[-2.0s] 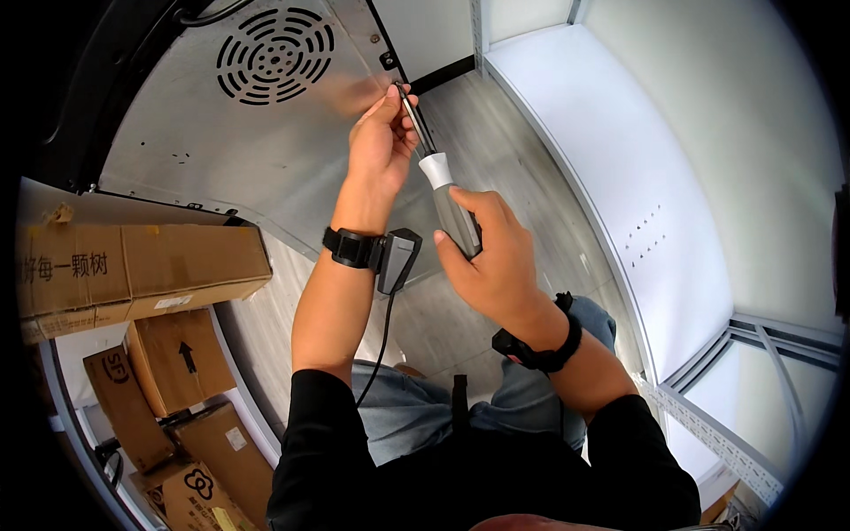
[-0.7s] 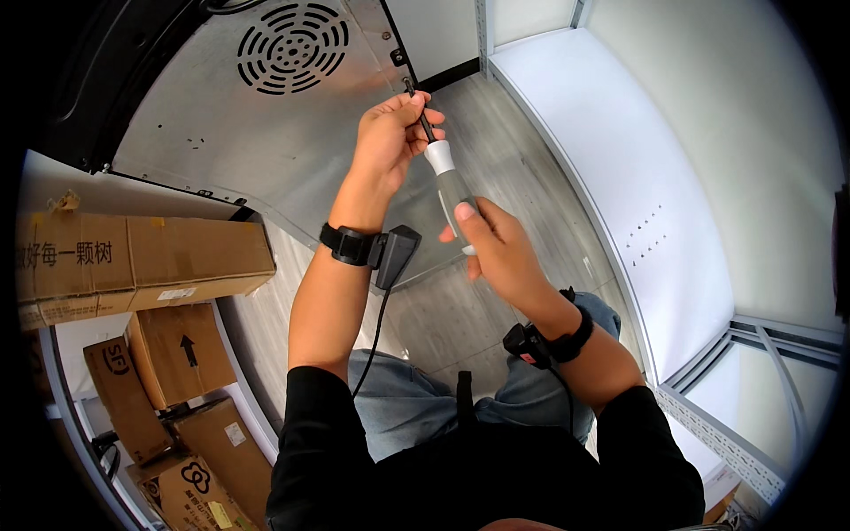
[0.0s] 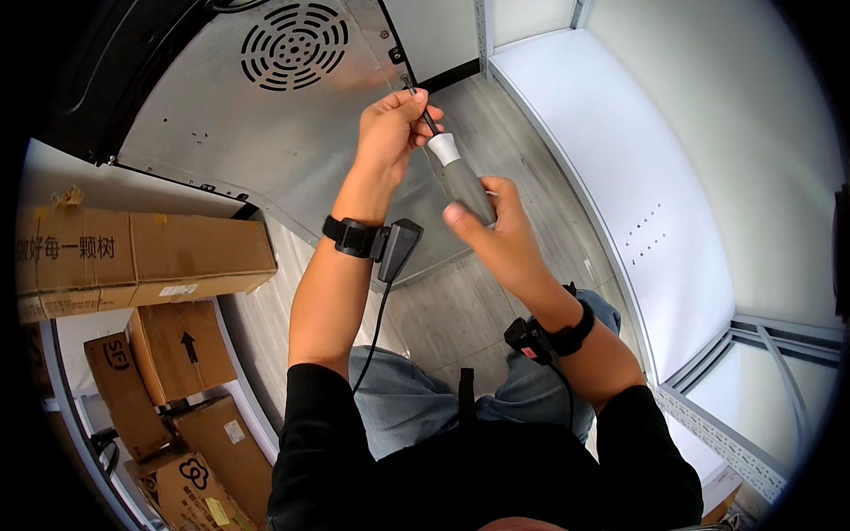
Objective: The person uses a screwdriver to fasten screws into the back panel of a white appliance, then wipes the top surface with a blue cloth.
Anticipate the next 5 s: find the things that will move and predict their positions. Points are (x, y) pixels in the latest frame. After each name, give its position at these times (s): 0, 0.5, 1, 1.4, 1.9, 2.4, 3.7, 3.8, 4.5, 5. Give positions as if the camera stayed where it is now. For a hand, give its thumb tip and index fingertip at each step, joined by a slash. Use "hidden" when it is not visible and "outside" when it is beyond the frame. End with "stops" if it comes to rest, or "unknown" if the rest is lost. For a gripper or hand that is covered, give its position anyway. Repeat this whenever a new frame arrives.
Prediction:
gray and white screwdriver: (448, 153) (437, 156) (438, 157) (475, 157) (656, 241) (666, 269) (520, 251) (556, 283) (518, 302) (473, 305)
small metal screw: hidden hidden hidden hidden (679, 211) (658, 202) (418, 255) (454, 293) (400, 258) (417, 215)
left hand: (420, 93)/(427, 96) (412, 91)/(422, 86) (414, 92)/(418, 84) (443, 95)/(440, 90) (638, 191)/(641, 188) (650, 207)/(649, 198) (412, 240)/(421, 236) (444, 270)/(452, 266) (398, 220)/(413, 216) (421, 188)/(438, 188)
right hand: (463, 197)/(472, 188) (464, 188)/(443, 211) (458, 205)/(458, 220) (500, 200)/(497, 181) (666, 267)/(662, 254) (669, 289)/(666, 281) (559, 258)/(543, 245) (595, 292)/(579, 278) (568, 343)/(565, 291) (476, 350)/(493, 312)

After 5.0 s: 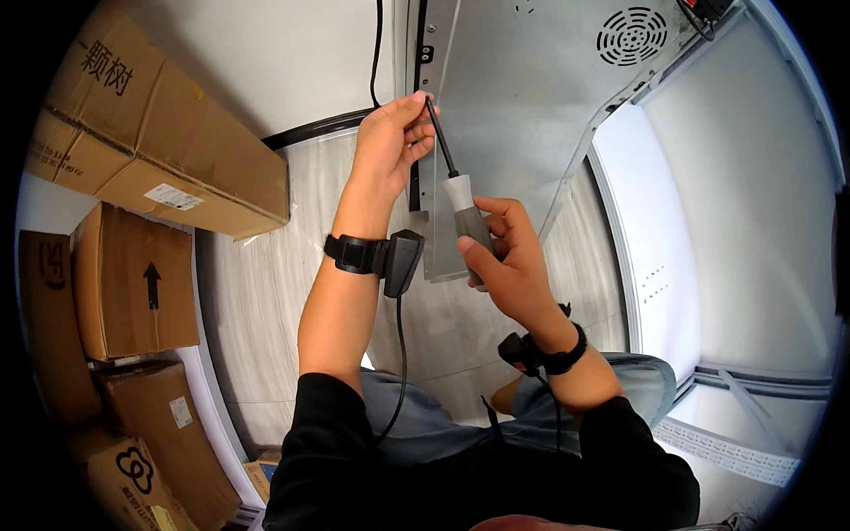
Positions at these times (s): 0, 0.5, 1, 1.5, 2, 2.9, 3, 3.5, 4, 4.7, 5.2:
gray and white screwdriver: (460, 194) (451, 187) (450, 188) (449, 187) (445, 187) (454, 184) (454, 184) (444, 184) (450, 183) (580, 191) (699, 300)
left hand: (418, 95)/(430, 100) (421, 99)/(431, 100) (423, 100)/(431, 99) (430, 108)/(446, 110) (436, 114)/(442, 126) (442, 115)/(454, 128) (443, 112)/(459, 127) (442, 116)/(444, 129) (434, 117)/(452, 102) (535, 136)/(540, 135) (627, 276)/(627, 274)
right hand: (463, 241)/(476, 206) (453, 230)/(467, 200) (452, 233)/(466, 203) (452, 228)/(463, 202) (436, 252)/(447, 211) (459, 233)/(447, 224) (468, 227)/(442, 222) (452, 239)/(464, 215) (461, 228)/(435, 221) (609, 238)/(601, 206) (702, 320)/(699, 313)

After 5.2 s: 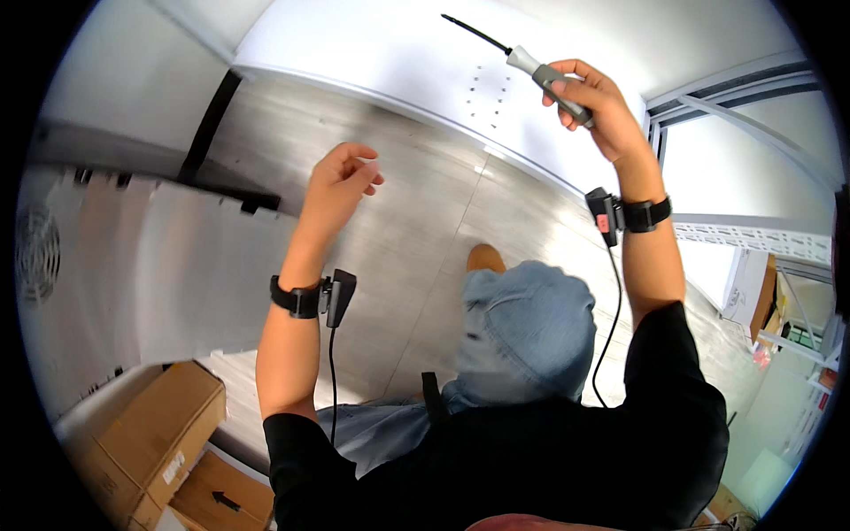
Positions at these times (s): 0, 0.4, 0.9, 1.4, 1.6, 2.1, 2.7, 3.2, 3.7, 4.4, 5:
gray and white screwdriver: (522, 61) (562, 118) (559, 124) (464, 123) (402, 145) (334, 196) (337, 99) (384, 90) (294, 200) (240, 212) (235, 213)
small metal screw: (509, 78) (509, 78) (454, 84) (379, 99) (306, 152) (238, 260) (170, 192) (195, 195) (161, 211) (156, 152) (147, 149)
left hand: (373, 163)/(377, 156) (497, 105)/(490, 95) (495, 86)/(492, 86) (367, 107)/(376, 108) (297, 157)/(309, 155) (233, 258)/(245, 254) (171, 191)/(188, 185) (195, 187)/(215, 177) (165, 203)/(185, 189) (162, 155)/(182, 141) (157, 154)/(183, 139)
right hand: (557, 85)/(547, 73) (578, 136)/(572, 131) (574, 143)/(570, 135) (496, 132)/(483, 118) (440, 145)/(421, 133) (377, 181)/(353, 175) (433, 87)/(389, 66) (484, 80)/(438, 58) (376, 228)/(350, 167) (303, 270)/(290, 211) (296, 274)/(284, 219)

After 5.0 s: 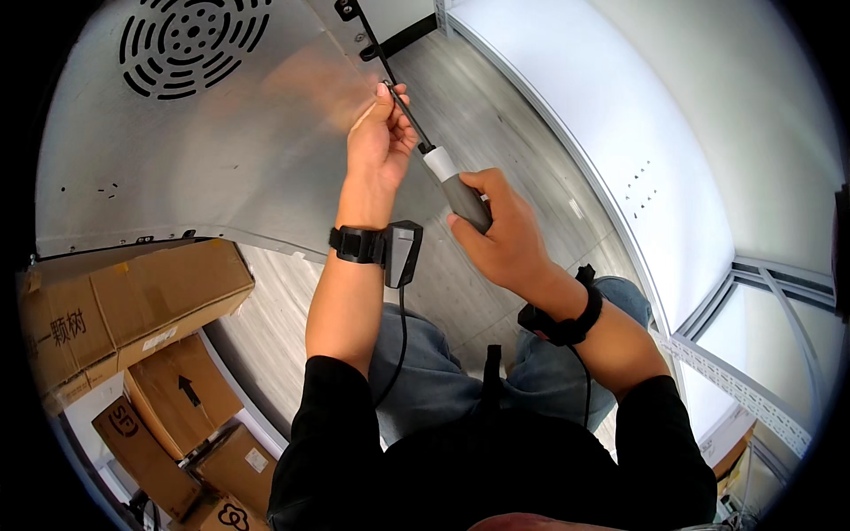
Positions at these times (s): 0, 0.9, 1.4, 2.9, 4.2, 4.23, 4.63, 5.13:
gray and white screwdriver: (440, 163) (437, 159) (437, 159) (437, 157) (657, 245) (656, 250) (651, 275) (627, 267)
small metal screw: hidden hidden hidden hidden (643, 220) (643, 220) (631, 222) (588, 221)
left hand: (381, 86)/(403, 89) (378, 88)/(396, 88) (379, 90)/(398, 90) (379, 93)/(395, 93) (621, 208)/(618, 202) (623, 213)/(621, 205) (625, 225)/(628, 218) (577, 220)/(579, 220)
right hand: (458, 218)/(468, 185) (450, 205)/(469, 178) (458, 191)/(460, 192) (447, 196)/(462, 182) (671, 261)/(666, 255) (668, 267)/(664, 261) (658, 291)/(655, 286) (641, 282)/(638, 274)

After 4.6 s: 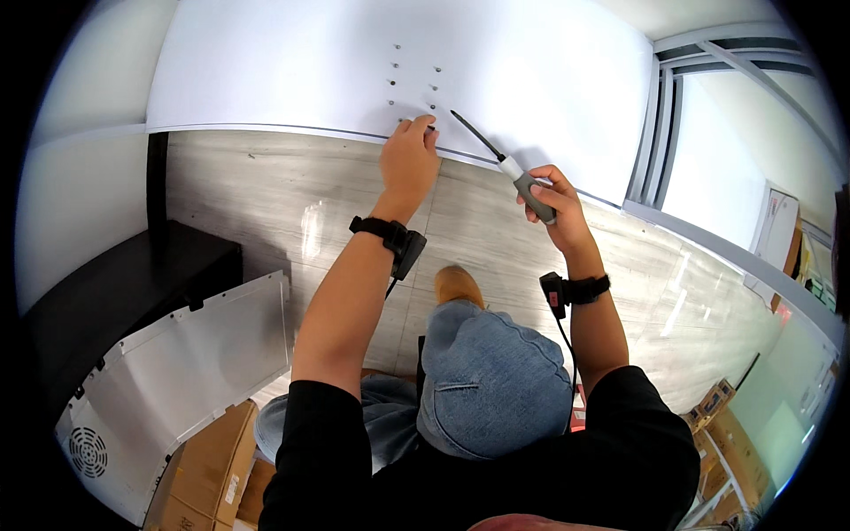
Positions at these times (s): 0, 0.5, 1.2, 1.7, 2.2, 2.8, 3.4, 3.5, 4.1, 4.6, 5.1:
gray and white screwdriver: (511, 169) (456, 198) (316, 301) (306, 308) (292, 303) (264, 287) (297, 296) (299, 295) (302, 291) (304, 288) (305, 284)
small metal screw: (432, 127) (361, 192) (282, 334) (296, 335) (303, 304) (266, 285) (266, 278) (267, 278) (272, 271) (268, 265) (268, 263)
left hand: (434, 132)/(432, 121) (358, 193)/(362, 190) (286, 332)/(284, 325) (299, 333)/(299, 327) (303, 304)/(303, 296) (268, 283)/(268, 278) (266, 274)/(268, 274) (266, 273)/(270, 273) (273, 268)/(274, 267) (271, 263)/(273, 266) (272, 261)/(273, 265)
right hand: (534, 185)/(529, 176) (487, 205)/(481, 193) (323, 292)/(321, 283) (309, 298)/(310, 289) (296, 297)/(299, 284) (269, 286)/(274, 276) (309, 305)/(313, 294) (311, 306)/(315, 294) (313, 304)/(317, 293) (316, 302)/(317, 289) (318, 297)/(319, 284)

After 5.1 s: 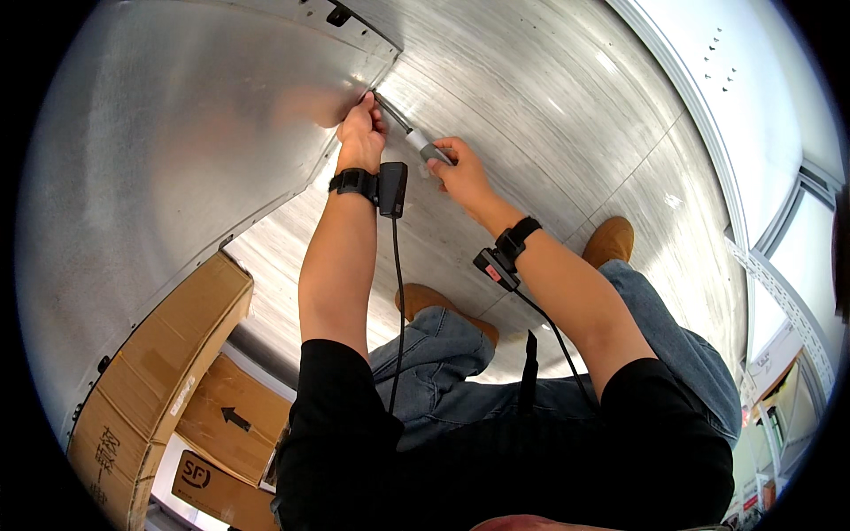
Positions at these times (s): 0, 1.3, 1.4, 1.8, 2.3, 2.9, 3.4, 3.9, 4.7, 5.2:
right hand: (431, 161)/(434, 147) (458, 143)/(455, 152) (457, 146)/(455, 154) (450, 154)/(457, 153) (448, 151)/(455, 156) (448, 146)/(449, 161) (447, 143)/(447, 160) (446, 145)/(448, 160) (445, 146)/(446, 161) (449, 140)/(444, 161)

